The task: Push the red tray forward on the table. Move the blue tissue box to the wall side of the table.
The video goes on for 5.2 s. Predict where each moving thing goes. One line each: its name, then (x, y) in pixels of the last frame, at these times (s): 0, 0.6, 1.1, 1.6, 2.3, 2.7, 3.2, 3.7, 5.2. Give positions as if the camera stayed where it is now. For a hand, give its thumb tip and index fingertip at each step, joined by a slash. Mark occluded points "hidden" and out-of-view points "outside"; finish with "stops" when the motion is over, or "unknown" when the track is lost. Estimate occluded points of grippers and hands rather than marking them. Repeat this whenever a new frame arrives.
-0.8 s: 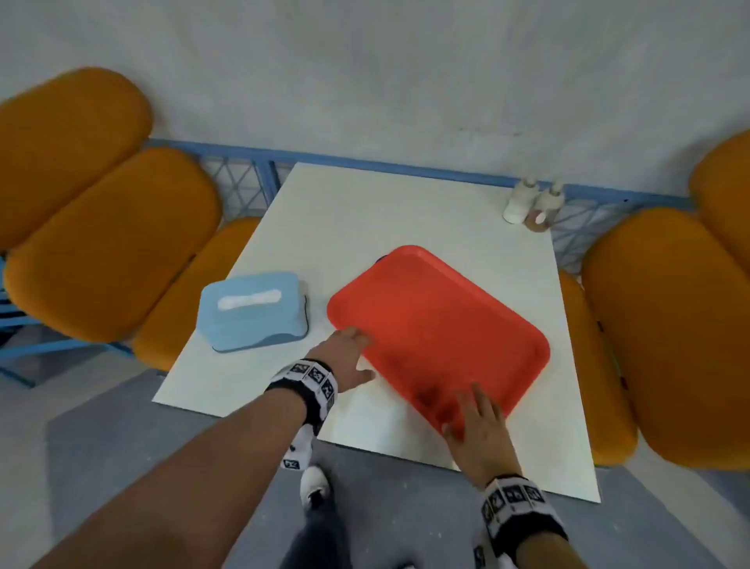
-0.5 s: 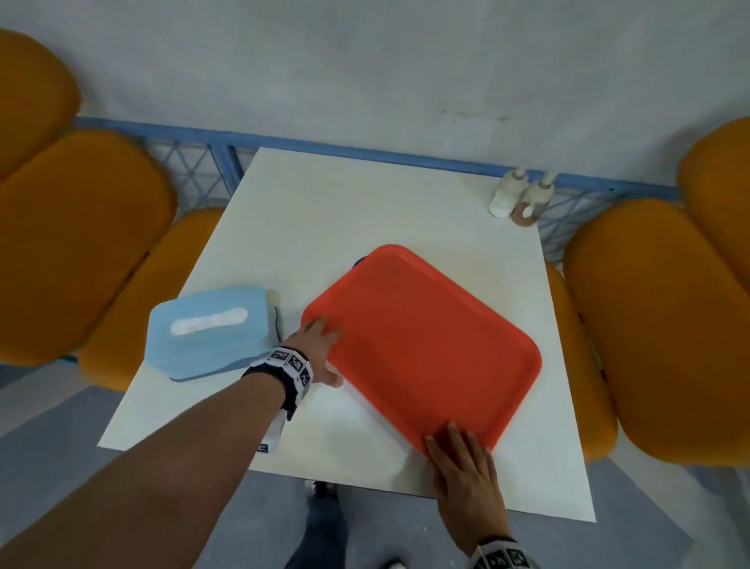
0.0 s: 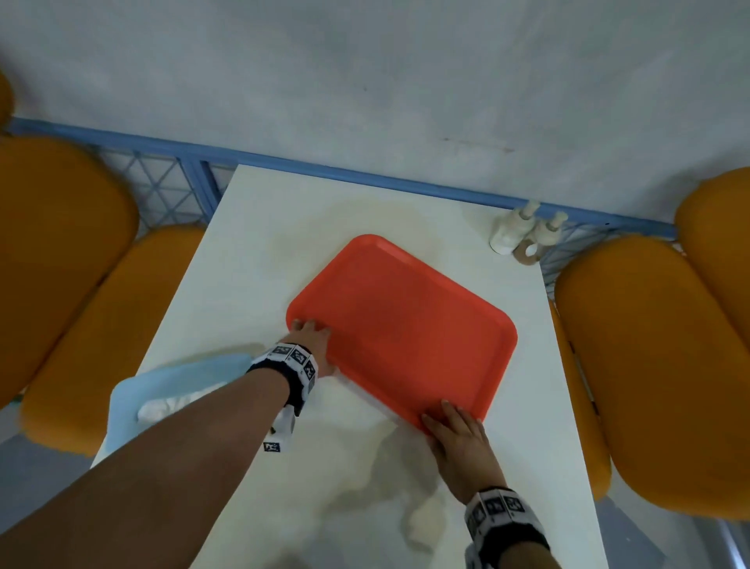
red plastic tray: (402, 331) (391, 287) (407, 239) (409, 236) (407, 242) (409, 236) stops
light blue tissue box: (170, 399) (170, 399) (170, 399) (170, 399) (170, 399) (170, 399) (170, 399) (204, 402) (267, 210)
left hand: (337, 368)/(327, 327) (338, 342)/(329, 324) (342, 282)/(340, 276) (352, 279)/(353, 279) (353, 281)/(353, 285) (354, 272)/(355, 278) (309, 279)/(312, 265) (137, 451)/(130, 358) (241, 227)/(227, 170)
right hand: (432, 439)/(424, 423) (460, 341)/(455, 328) (464, 297)/(456, 283) (469, 315)/(455, 297) (464, 313)/(456, 299) (466, 294)/(457, 283) (434, 321)/(433, 302) (202, 456)/(253, 383) (273, 222)/(294, 189)

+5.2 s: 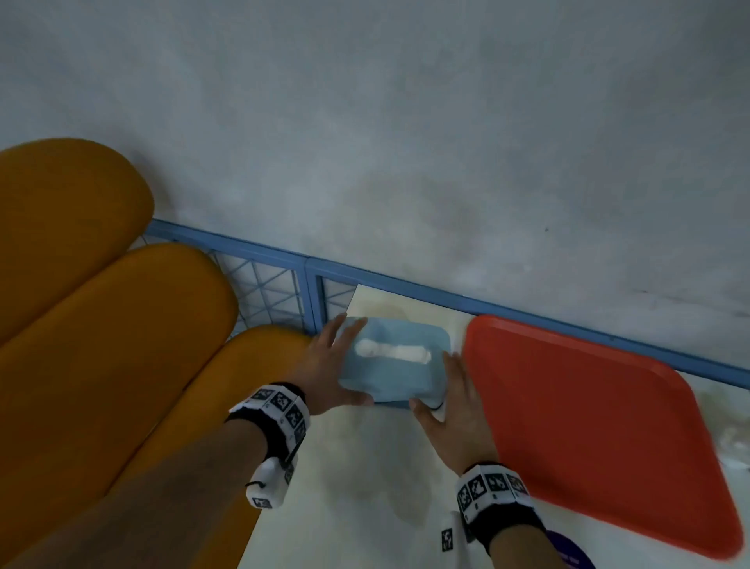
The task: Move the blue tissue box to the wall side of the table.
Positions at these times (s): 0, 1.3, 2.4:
light blue tissue box: (395, 360) (403, 306) (403, 307)
left hand: (372, 401)/(362, 320) (361, 313)/(358, 294) (356, 329)/(360, 294)
right hand: (414, 399)/(445, 354) (434, 333)/(446, 310) (433, 342)/(451, 310)

